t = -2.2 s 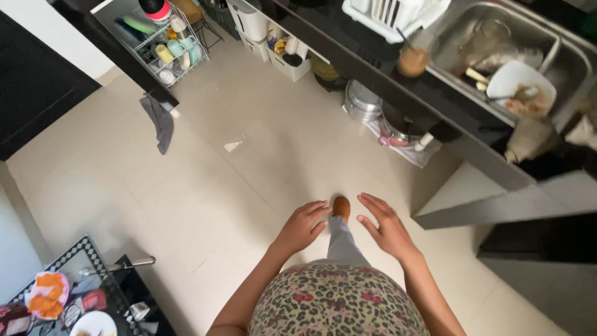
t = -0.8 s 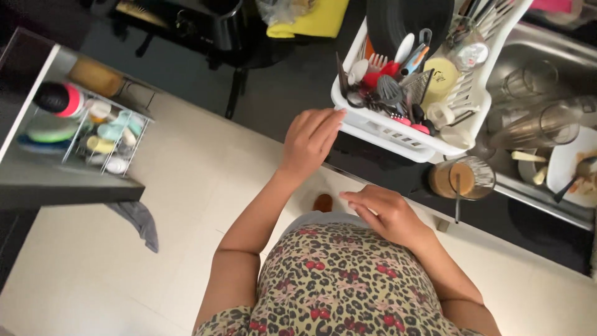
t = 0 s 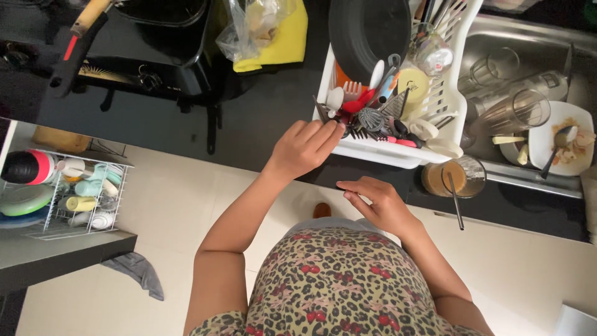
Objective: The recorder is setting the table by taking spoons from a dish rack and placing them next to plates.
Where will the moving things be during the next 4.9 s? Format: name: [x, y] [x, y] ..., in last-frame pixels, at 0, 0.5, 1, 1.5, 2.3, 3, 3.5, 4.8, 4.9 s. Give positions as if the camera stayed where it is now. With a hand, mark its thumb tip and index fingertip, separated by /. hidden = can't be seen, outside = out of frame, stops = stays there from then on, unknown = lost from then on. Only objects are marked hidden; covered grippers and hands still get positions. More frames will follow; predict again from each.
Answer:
metal tablespoon: hidden hidden hidden hidden [359, 162] [343, 202] [334, 200] outside outside
left hand: [337, 128]/[343, 126] [326, 133]/[330, 136] [312, 127]/[319, 131] [329, 127]/[332, 126] [328, 130]/[337, 125] [341, 197]/[341, 197] [334, 182]/[336, 190] outside outside
right hand: [348, 195]/[339, 185] [343, 197]/[334, 189] [340, 201]/[331, 192] [340, 141]/[338, 139] [389, 193]/[372, 195] [352, 167]/[352, 164] [337, 188]/[337, 177] outside outside

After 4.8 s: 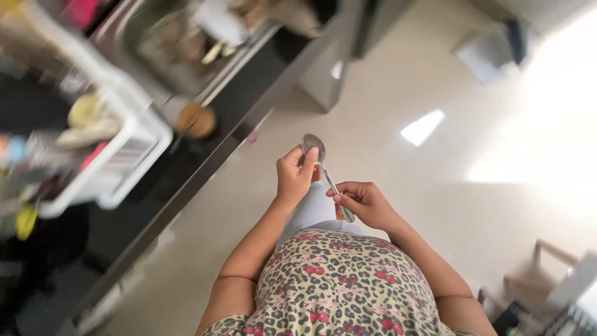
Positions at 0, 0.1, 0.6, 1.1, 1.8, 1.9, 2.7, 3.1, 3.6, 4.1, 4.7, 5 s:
metal tablespoon: [327, 175] [353, 166] [500, 96] outside outside outside outside outside outside outside outside outside
left hand: [316, 149]/[316, 167] [347, 135]/[344, 155] [524, 49]/[499, 72] outside outside outside outside outside outside outside outside outside
right hand: [335, 197]/[328, 196] [358, 190]/[351, 188] [485, 124]/[476, 121] outside outside outside outside outside outside outside outside outside

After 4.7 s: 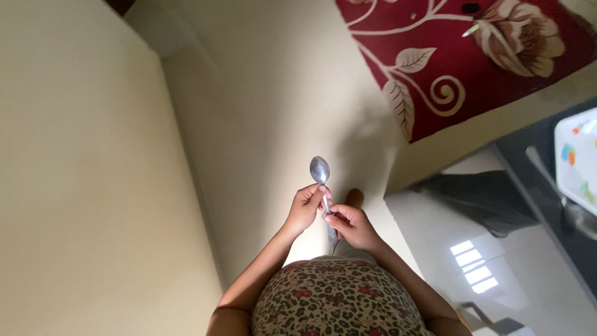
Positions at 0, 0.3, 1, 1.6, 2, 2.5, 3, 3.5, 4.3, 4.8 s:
metal tablespoon: [326, 198] [357, 133] [446, 62] outside outside outside outside outside outside outside
left hand: [324, 187]/[330, 198] [360, 121]/[363, 130] [425, 50]/[422, 59] outside outside outside outside outside outside outside
right hand: [328, 219]/[325, 216] [377, 121]/[379, 112] [477, 46]/[469, 50] outside outside outside outside outside outside outside

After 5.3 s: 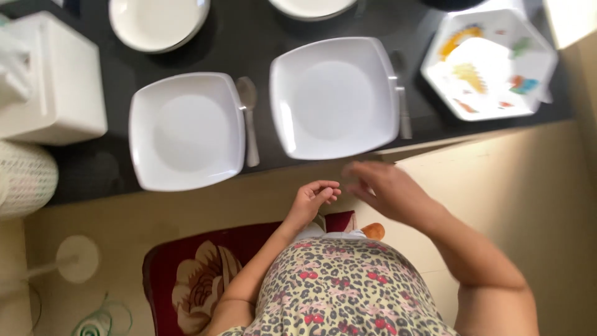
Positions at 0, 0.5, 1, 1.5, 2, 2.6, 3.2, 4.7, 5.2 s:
left hand: [331, 188]/[337, 183] [466, 216]/[470, 212] [563, 216]/[567, 211] outside outside outside outside outside outside
right hand: [352, 191]/[352, 178] [511, 263]/[500, 255] outside/[585, 239] outside outside outside outside outside outside

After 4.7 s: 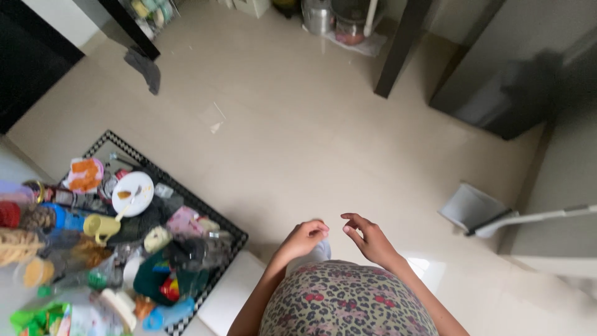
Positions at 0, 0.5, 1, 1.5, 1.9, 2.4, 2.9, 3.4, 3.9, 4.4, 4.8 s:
left hand: [325, 234]/[329, 230] [328, 124]/[328, 116] [347, 41]/[349, 36] [323, 7]/[318, 8] outside outside outside outside outside outside outside
right hand: [346, 229]/[342, 218] [343, 117]/[345, 98] [365, 34]/[360, 21] outside outside outside outside outside outside outside outside

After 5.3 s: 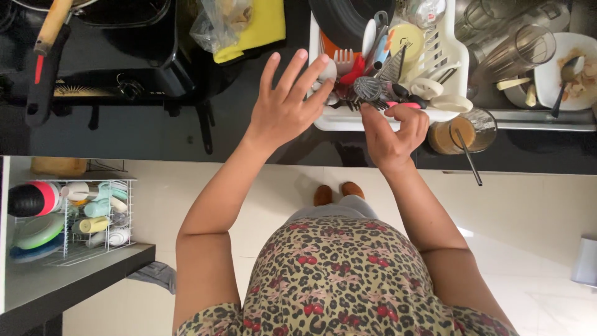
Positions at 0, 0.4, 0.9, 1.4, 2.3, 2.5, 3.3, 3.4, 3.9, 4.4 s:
metal tablespoon: hidden hidden hidden hidden [432, 167] [408, 168] [366, 199] [381, 207] [476, 269] outside
left hand: [322, 85]/[326, 76] [325, 92]/[328, 91] [338, 86]/[339, 84] [329, 86]/[331, 90] [343, 87]/[348, 72] [348, 81]/[359, 60] [367, 183]/[364, 181] [378, 181]/[375, 180] [482, 240]/[465, 248] outside
right hand: [371, 103]/[368, 105] [369, 110]/[368, 105] [364, 131]/[366, 127] [361, 116]/[362, 111] [460, 175]/[456, 175] [432, 167]/[434, 169] [371, 179]/[368, 174] [380, 189]/[379, 182] [474, 278]/[460, 274] outside

